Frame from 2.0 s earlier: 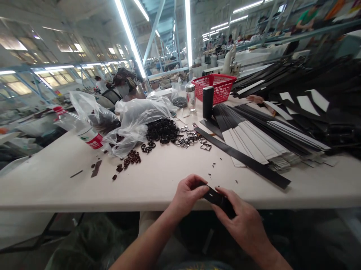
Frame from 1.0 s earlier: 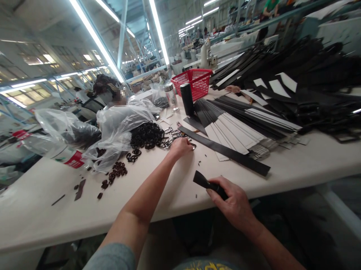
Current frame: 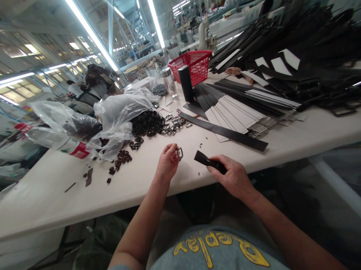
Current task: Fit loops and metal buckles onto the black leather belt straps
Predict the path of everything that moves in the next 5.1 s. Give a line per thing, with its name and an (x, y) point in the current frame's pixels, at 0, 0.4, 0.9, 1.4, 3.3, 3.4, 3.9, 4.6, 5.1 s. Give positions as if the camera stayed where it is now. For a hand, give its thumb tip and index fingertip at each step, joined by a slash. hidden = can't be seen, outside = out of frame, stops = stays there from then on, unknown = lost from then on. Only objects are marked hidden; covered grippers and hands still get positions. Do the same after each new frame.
black leather belt strap: (212, 163) (202, 177) (204, 171) (203, 173) (204, 188) (204, 184) (198, 169) (191, 150) (198, 144)
rectangular metal buckle: (179, 153) (183, 159) (193, 166) (198, 169) (199, 175) (198, 181) (193, 180) (187, 178) (200, 173)
left hand: (177, 144)/(174, 147) (179, 153)/(177, 155) (188, 164)/(187, 169) (191, 165)/(190, 169) (203, 192)/(203, 174) (199, 188)/(200, 178) unknown
right hand: (210, 166)/(209, 161) (203, 179)/(201, 175) (203, 173)/(202, 168) (205, 178)/(207, 184) (206, 187)/(205, 192) (206, 189)/(205, 193) unknown

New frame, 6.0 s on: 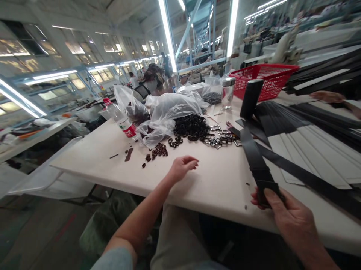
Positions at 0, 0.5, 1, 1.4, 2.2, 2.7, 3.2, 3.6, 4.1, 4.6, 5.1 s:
black leather belt strap: (257, 165) (258, 163) (252, 168) (250, 170) (247, 169) (249, 169) (252, 171) (252, 169) (255, 173) (238, 170) (235, 167)
small black belt loop: hidden (180, 140) (226, 164) (248, 181) (252, 182) (256, 184) (255, 186) (253, 191) (259, 187) (252, 186) (255, 189)
left hand: (197, 162)/(199, 162) (183, 143)/(184, 144) (226, 164)/(221, 165) (249, 182)/(244, 181) (253, 187)/(255, 181) (256, 186)/(255, 182) (255, 189)/(252, 182) (256, 194)/(259, 190) (249, 180)/(247, 181) (238, 167)/(251, 171) (252, 183)/(260, 182)
right hand: (262, 188)/(257, 190) (264, 188)/(256, 191) (257, 188)/(253, 195) (254, 188)/(252, 194) (250, 189)/(250, 198) (252, 189)/(253, 197) (257, 190)/(254, 196) (255, 198)/(255, 199) (263, 193)/(257, 197) (255, 193)/(253, 199) (255, 193)/(247, 191)

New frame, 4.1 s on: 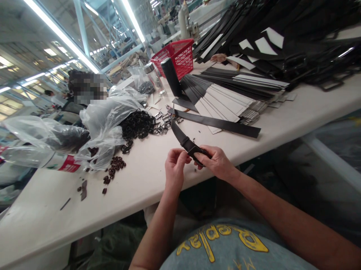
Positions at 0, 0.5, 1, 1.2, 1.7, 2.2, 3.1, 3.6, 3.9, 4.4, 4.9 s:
black leather belt strap: (185, 142) (175, 146) (172, 145) (172, 145) (170, 146) (212, 91) hidden hidden hidden hidden hidden
black leather belt strap: (219, 124) (219, 124) (219, 124) (219, 124) (219, 124) (219, 124) (212, 120) (197, 141) (197, 162) (185, 163) (186, 164)
small black belt loop: (192, 151) (188, 152) (191, 153) (191, 154) (197, 161) hidden hidden hidden hidden hidden hidden
left hand: (183, 150)/(184, 150) (174, 143)/(182, 141) (185, 151)/(192, 146) (189, 153)/(195, 146) (188, 155)/(193, 151) (184, 158)/(183, 150) (183, 158)/(186, 151) (168, 154)/(164, 144) (166, 159)/(167, 154) (170, 163)/(165, 155) (175, 167)/(169, 154)
right hand: (193, 154)/(194, 158) (192, 156)/(194, 161) (191, 156)/(189, 157) (192, 156)/(193, 159) (202, 163)/(192, 164) (239, 102)/(235, 110) (190, 119)/(190, 115) (192, 140)/(192, 143) (200, 163)/(200, 163) (177, 173)/(177, 158) (181, 168)/(182, 167)

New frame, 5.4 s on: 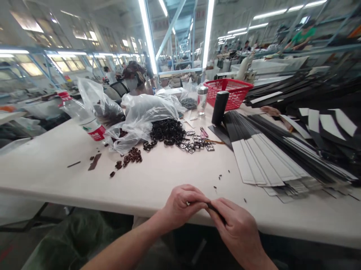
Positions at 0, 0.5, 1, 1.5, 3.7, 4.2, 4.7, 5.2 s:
black leather belt strap: (212, 207) (251, 191) (251, 191) (250, 192) (249, 193) (250, 195) (251, 198) (251, 201)
bunch of metal buckles: (195, 143) (195, 143) (196, 154) (197, 164) (202, 161) stops
handful of black belt loops: hidden hidden hidden hidden hidden (173, 137) (159, 157) (159, 157)
left hand: (209, 204)/(212, 202) (207, 156)/(209, 153) (213, 164)/(212, 155) (201, 139)/(198, 136) (223, 158)/(224, 154) (181, 137)/(179, 133) (164, 162)/(167, 159) (156, 151)/(154, 152)
right hand: (210, 205)/(209, 211) (254, 194)/(250, 191) (252, 195)/(249, 191) stops

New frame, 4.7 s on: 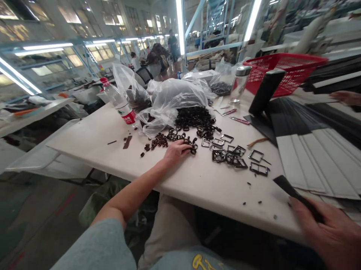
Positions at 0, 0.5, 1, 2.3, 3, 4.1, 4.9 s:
black leather belt strap: (301, 205) (303, 208) (242, 182) (229, 187) (239, 211) (281, 218) (275, 205)
small black belt loop: hidden (182, 139) (193, 148) (215, 177) (241, 212) hidden hidden
rectangular metal buckle: hidden hidden hidden hidden hidden (239, 157) (260, 183)
left hand: (190, 150)/(193, 147) (184, 138)/(182, 139) (189, 145)/(190, 147) (218, 171)/(216, 167) (236, 199)/(249, 197) (238, 165)/(239, 167) (253, 172)/(254, 172)

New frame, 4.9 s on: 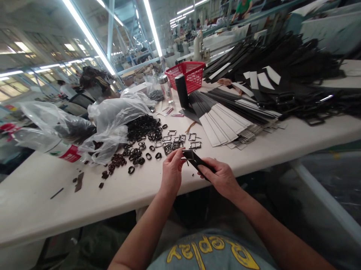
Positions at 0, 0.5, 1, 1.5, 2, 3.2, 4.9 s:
black leather belt strap: (200, 164) (197, 170) (192, 172) (202, 170) (196, 170) (188, 175) (201, 186)
rectangular metal buckle: (188, 155) (183, 163) (184, 165) (193, 167) (193, 168) (188, 170) (194, 177)
left hand: (181, 150)/(183, 150) (183, 156)/(181, 151) (181, 156)/(181, 155) (190, 161)/(190, 157) (192, 168)/(190, 163) (185, 172)/(184, 167) (186, 189)/(194, 173)
right hand: (198, 166)/(194, 164) (197, 173)/(194, 174) (194, 173)/(192, 169) (196, 170)/(196, 175) (191, 177)/(193, 178) (191, 181)/(193, 186) (194, 185)/(198, 187)

